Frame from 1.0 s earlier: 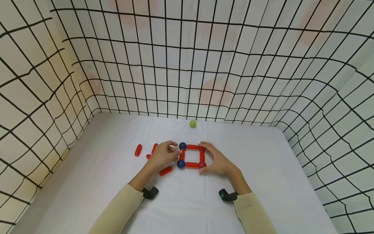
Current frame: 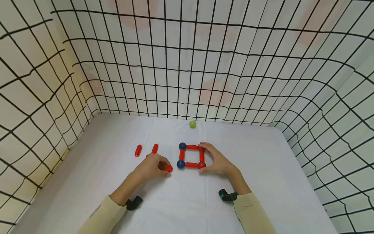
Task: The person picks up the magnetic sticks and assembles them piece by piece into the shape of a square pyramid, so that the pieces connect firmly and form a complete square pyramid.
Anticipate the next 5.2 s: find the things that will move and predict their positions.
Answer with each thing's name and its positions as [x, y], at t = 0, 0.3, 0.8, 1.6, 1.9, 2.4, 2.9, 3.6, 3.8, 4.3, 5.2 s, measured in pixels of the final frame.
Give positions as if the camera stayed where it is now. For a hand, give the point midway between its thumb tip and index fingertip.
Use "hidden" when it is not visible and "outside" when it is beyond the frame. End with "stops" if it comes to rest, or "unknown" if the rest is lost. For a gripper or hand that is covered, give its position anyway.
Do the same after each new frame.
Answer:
red magnetic stick: [167, 170] [171, 165] [181, 154] [183, 157] [183, 157] [187, 160] [195, 162] [202, 160] stops
red magnetic stick: [155, 149] [155, 149] [155, 149] [155, 149] [155, 149] [155, 149] [155, 149] [155, 149] [155, 149] [156, 148] [167, 144]
left hand: [174, 171] [177, 165] [185, 154] [186, 155] [186, 154] [181, 152] [183, 159] [184, 160] [177, 153] [162, 146] [171, 145]

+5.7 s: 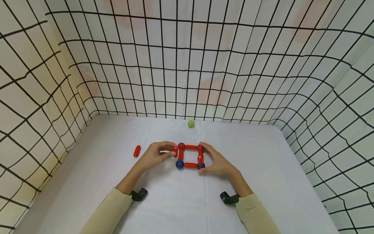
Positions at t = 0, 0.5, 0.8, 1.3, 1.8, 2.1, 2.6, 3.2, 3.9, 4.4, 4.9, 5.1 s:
red magnetic stick: [200, 160] [200, 160] [201, 160] [203, 157] [203, 150] [204, 147] [200, 142] stops
red magnetic stick: [175, 151] [182, 157] [183, 157] [184, 158] [190, 160] [195, 161] [199, 156] stops
red magnetic stick: [148, 157] [148, 157] [148, 157] [148, 157] [148, 157] [148, 157] [148, 157] [148, 157] [150, 158] [155, 157] [172, 150] [179, 152]
left hand: [179, 150] [185, 155] [186, 156] [180, 149] [180, 153] [181, 159] [182, 163] [180, 160] [158, 158] [161, 157] [176, 149] [179, 150]
right hand: [201, 157] [201, 157] [202, 157] [202, 156] [204, 153] [207, 150] [202, 154] stops

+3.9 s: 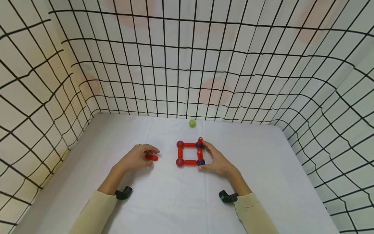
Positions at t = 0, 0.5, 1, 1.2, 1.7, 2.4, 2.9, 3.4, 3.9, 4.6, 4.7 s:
red magnetic stick: [200, 141] [200, 141] [201, 142] [201, 142] [201, 142] [200, 141] [197, 140] [190, 138] [185, 139] stops
red magnetic stick: [200, 155] [200, 156] [200, 157] [200, 157] [200, 156] [200, 156] [200, 155] [201, 149] [201, 143] stops
red magnetic stick: [152, 157] [156, 157] [173, 150] [179, 152] [182, 156] [181, 156] [182, 158] [190, 161] [200, 159] [201, 156] [201, 155]
left hand: [159, 157] [162, 156] [177, 149] [180, 150] [185, 155] [184, 153] [180, 150] [180, 154] [184, 161] [170, 147] [163, 144]

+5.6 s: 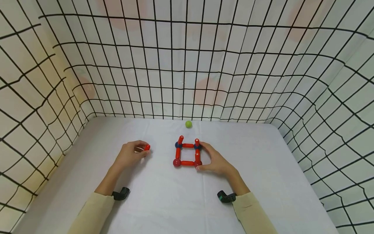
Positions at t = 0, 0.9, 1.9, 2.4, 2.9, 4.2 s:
red magnetic stick: [146, 149] [178, 154] [178, 155] [180, 154] stops
left hand: [152, 149] [182, 153] [182, 154] [184, 152] stops

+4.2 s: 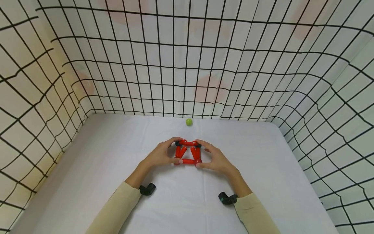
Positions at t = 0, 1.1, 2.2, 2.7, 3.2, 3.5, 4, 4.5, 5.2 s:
green magnetic ball: [189, 122] [189, 122] [189, 122] [184, 125] [183, 127] [183, 131] [188, 142] [190, 145] [189, 146]
left hand: [185, 150] [184, 141] [193, 121] [190, 125] [188, 128] [187, 131] [191, 142] [193, 146] [191, 147]

